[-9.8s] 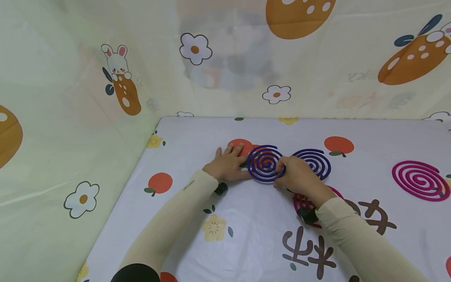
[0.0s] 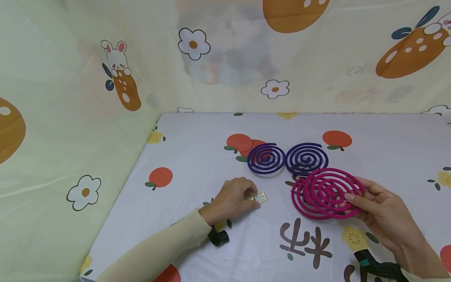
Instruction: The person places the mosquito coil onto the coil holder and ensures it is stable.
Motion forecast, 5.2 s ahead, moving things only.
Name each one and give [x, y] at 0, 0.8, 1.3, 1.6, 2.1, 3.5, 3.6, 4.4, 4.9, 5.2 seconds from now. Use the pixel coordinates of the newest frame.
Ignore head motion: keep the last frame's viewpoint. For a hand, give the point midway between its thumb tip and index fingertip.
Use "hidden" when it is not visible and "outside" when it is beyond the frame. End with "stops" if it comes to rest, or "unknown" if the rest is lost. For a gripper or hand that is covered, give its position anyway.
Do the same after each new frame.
pink mosquito coil: [333, 193] [289, 199] [274, 197] [268, 196] [264, 196] stops
left hand: [265, 198] [264, 197] [260, 205] [260, 212] unknown
right hand: [351, 182] [302, 186] [286, 186] [280, 185] [278, 186] [272, 182] stops

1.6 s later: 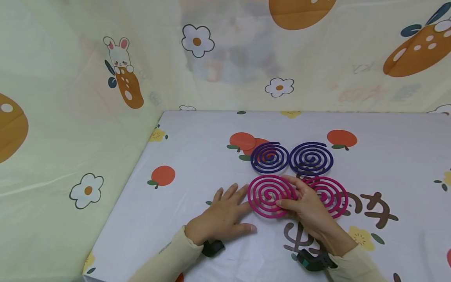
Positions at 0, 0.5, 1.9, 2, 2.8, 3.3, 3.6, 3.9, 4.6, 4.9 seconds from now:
right hand: [284, 185] [281, 186] [275, 182] stops

